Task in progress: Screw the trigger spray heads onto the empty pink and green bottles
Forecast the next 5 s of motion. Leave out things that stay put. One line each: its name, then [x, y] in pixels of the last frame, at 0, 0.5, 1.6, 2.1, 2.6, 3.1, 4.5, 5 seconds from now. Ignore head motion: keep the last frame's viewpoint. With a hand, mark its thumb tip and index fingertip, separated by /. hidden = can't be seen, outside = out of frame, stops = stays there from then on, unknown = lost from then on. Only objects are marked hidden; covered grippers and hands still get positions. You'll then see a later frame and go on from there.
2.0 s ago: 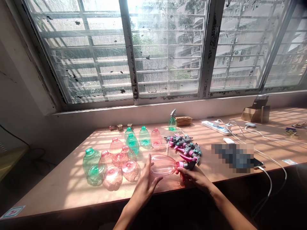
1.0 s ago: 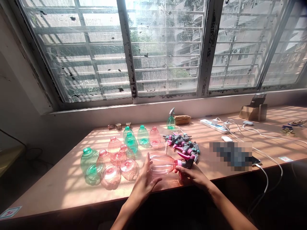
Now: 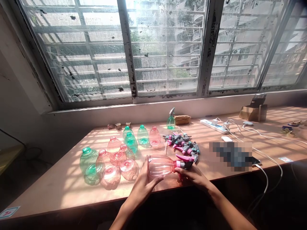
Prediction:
translucent pink bottle: [160, 165] [161, 164] [161, 162] [154, 159] stops
pink and grey trigger spray head: [186, 164] [186, 163] [187, 162] [178, 156] stops
left hand: [161, 177]/[150, 155] [160, 174]/[149, 154] [159, 173]/[149, 154] [148, 163]/[145, 153] [152, 166]/[144, 154] stops
right hand: [175, 168]/[176, 172] [175, 166]/[176, 167] [174, 162]/[177, 168] [167, 156]/[172, 161] [168, 157]/[173, 161] [168, 157]/[170, 161] stops

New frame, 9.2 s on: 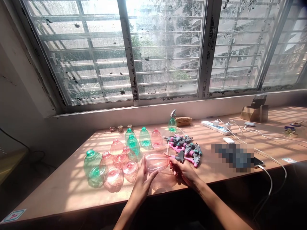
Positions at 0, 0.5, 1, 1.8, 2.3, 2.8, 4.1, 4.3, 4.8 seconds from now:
left hand: [154, 170]/[145, 155] [155, 169]/[145, 154] [151, 166]/[148, 156] [151, 169]/[146, 157] [151, 168]/[148, 158] [152, 168]/[148, 159] [153, 169]/[148, 159] [148, 164]/[147, 162] [148, 166]/[144, 161]
right hand: [170, 158]/[171, 165] [171, 157]/[171, 167] [173, 156]/[172, 165] [172, 156]/[171, 164] [173, 156]/[174, 165] [174, 155]/[175, 165] [172, 157]/[173, 163] [169, 163]/[172, 167] [169, 164]/[170, 164]

